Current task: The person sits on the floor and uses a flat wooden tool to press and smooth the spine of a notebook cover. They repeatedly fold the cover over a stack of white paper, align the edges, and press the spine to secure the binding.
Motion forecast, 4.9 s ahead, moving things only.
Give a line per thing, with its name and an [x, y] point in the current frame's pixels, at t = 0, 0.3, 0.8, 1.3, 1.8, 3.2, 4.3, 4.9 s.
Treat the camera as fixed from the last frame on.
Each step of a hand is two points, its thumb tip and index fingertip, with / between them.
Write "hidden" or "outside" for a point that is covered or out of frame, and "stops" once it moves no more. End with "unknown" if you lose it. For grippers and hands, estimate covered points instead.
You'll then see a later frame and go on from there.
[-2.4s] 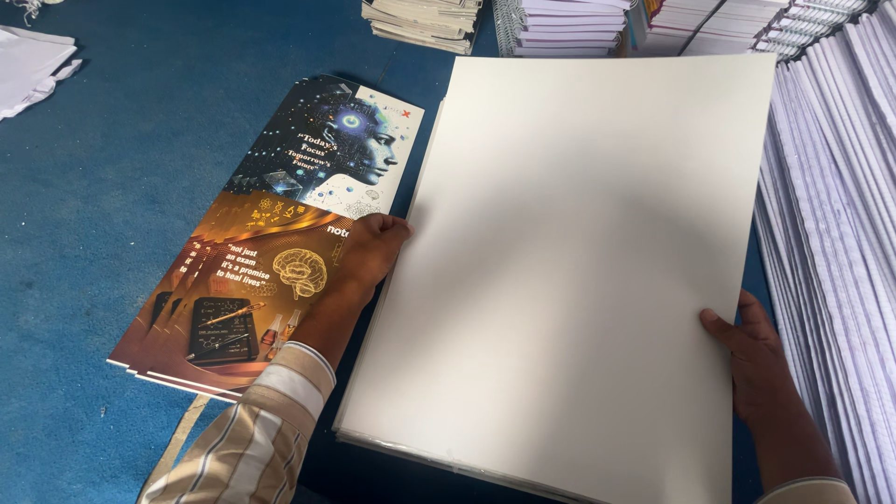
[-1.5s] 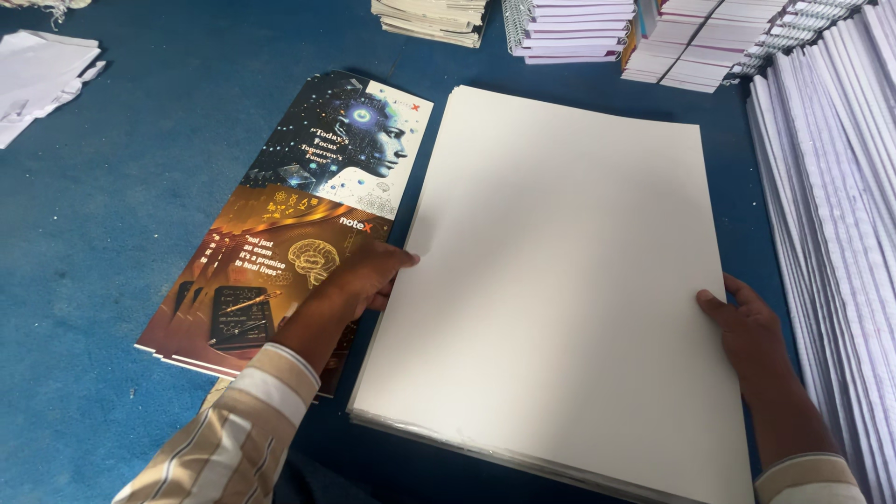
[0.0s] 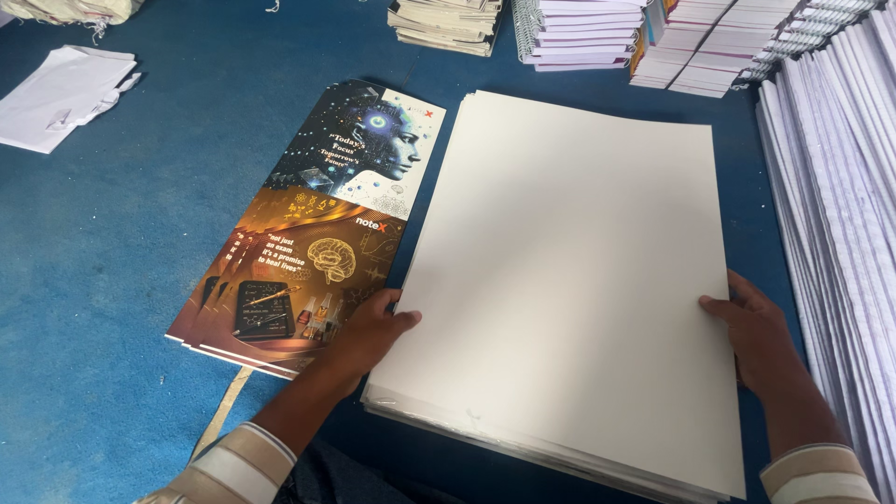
printed notebook cover sheet with white inside: [563, 280] [575, 278] [583, 281] [594, 281] [617, 282] [636, 286] [606, 284] [599, 278]
left hand: [418, 314]/[409, 307] [428, 282]/[414, 272] [434, 274]/[427, 264] [446, 269]/[438, 252] [466, 276]/[457, 261] [472, 283]/[478, 265] [471, 284]/[486, 254] [469, 284]/[481, 243]
right hand: [704, 300]/[715, 275] [712, 302]/[721, 276] [719, 304]/[730, 278] [728, 307]/[743, 291] [775, 305]/[784, 299] [795, 263]/[790, 262] [687, 237]/[670, 207] [637, 233]/[681, 174]

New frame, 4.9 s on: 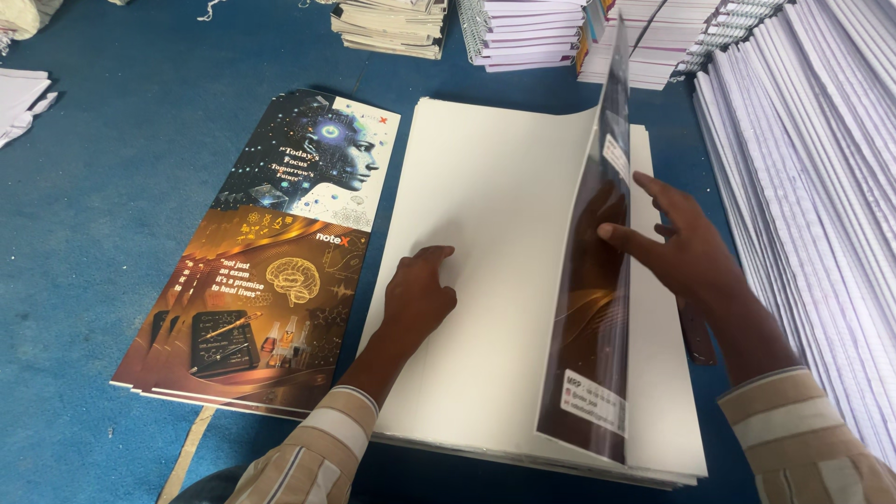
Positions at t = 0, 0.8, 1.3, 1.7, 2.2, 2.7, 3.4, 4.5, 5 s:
printed notebook cover sheet with white inside: [567, 280] [545, 266] [528, 267] [522, 267] stops
left hand: [440, 295]/[448, 252] [430, 260]/[434, 240] [450, 251]/[448, 273] [449, 254]/[452, 273] [463, 268]/[450, 282] [460, 268]/[446, 279] [453, 274]/[428, 229] [450, 271]/[426, 227] [448, 272]/[452, 224]
right hand: [600, 234]/[637, 175] [542, 245]/[576, 189] [511, 260]/[546, 202] [495, 269]/[530, 209] [509, 252]/[535, 206] [532, 237]/[558, 196] [517, 245]/[541, 200] [515, 246]/[541, 204] [516, 251]/[539, 209]

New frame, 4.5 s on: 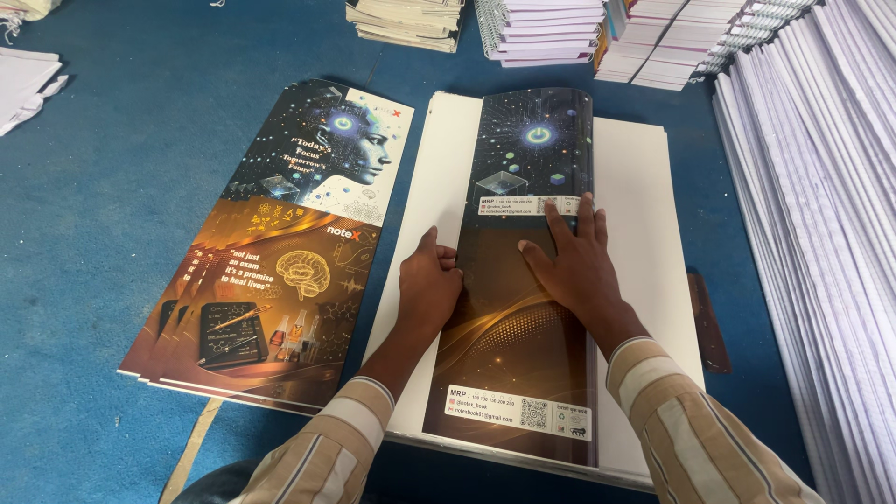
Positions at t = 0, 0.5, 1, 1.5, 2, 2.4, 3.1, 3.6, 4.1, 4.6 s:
left hand: [456, 271]/[432, 227] [453, 273]/[458, 224] [484, 269]/[482, 253] [515, 256]/[505, 225] [521, 256]/[504, 219] [521, 255]/[503, 218] [538, 259]/[517, 213] stops
right hand: [522, 248]/[549, 205] [522, 252]/[547, 210] [521, 250]/[546, 207] [523, 254]/[548, 213] [528, 257]/[572, 217] [529, 256]/[574, 217] [550, 256]/[575, 221] [580, 240]/[580, 218] [668, 251]/[657, 248] [712, 299]/[725, 285]

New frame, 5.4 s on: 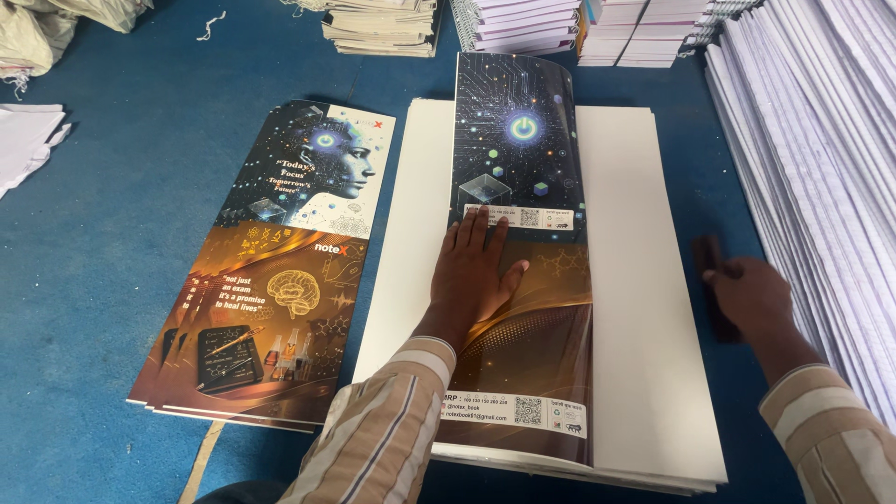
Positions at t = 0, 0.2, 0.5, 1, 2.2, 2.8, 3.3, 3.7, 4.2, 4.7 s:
flat dark wooden tool: [715, 287] [698, 228] [589, 246] [579, 279] [589, 208] [585, 184] [585, 161] [584, 146] [583, 129] [583, 120]
right hand: [706, 272]/[724, 271] [687, 232]/[693, 213] [588, 252]/[581, 223] [573, 284]/[569, 256] [585, 221]/[580, 195] [582, 198]/[582, 174] [584, 177]/[586, 157] [583, 164]/[589, 145] [584, 148]/[591, 129] [584, 139]/[592, 122]

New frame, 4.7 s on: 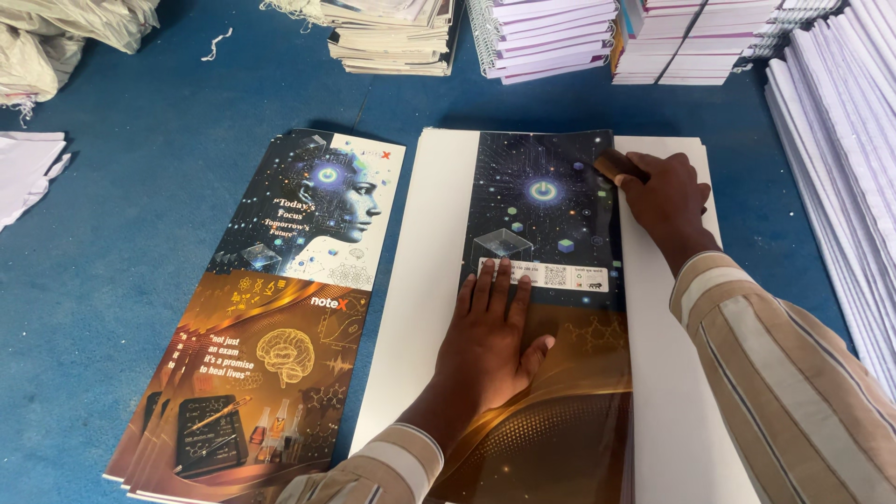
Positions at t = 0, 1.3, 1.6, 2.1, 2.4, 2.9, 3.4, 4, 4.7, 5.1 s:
flat dark wooden tool: [624, 172] [625, 148] [620, 161] [620, 184] [620, 197] [617, 221] [614, 244] [607, 282] [608, 330] [607, 354]
right hand: [621, 179]/[630, 158] [618, 154]/[631, 137] [616, 168]/[625, 151] [615, 190]/[623, 170] [614, 203]/[618, 181] [612, 228]/[617, 202] [607, 253]/[614, 225] [604, 292]/[607, 261] [604, 341]/[603, 306] [603, 365]/[601, 328]

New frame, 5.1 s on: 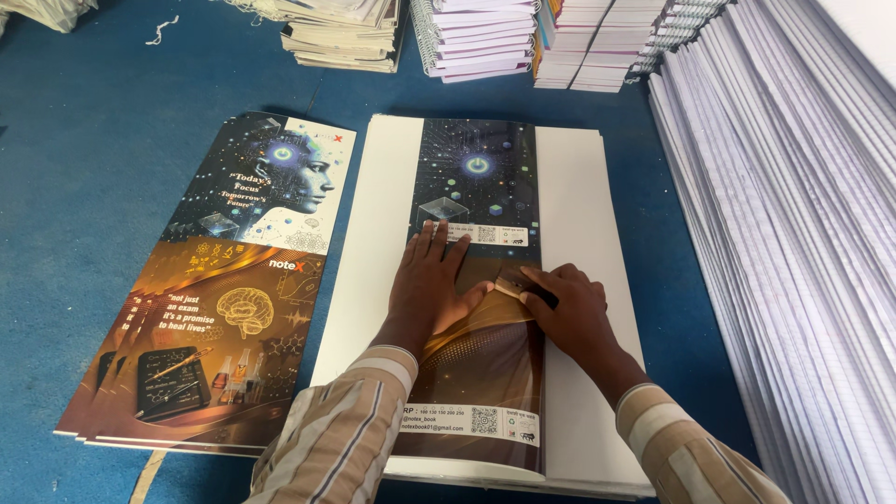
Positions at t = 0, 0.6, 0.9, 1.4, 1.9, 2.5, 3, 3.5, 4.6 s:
flat dark wooden tool: [529, 290] [533, 307] [534, 317] [534, 335] [533, 358] [533, 386] [536, 413] [540, 426] [548, 460]
right hand: [526, 298]/[525, 270] [528, 315]/[526, 288] [528, 324]/[526, 296] [529, 344]/[525, 315] [530, 368]/[520, 333] [529, 395]/[515, 363] [534, 429]/[511, 397] [539, 446]/[514, 415] [559, 475]/[522, 452]

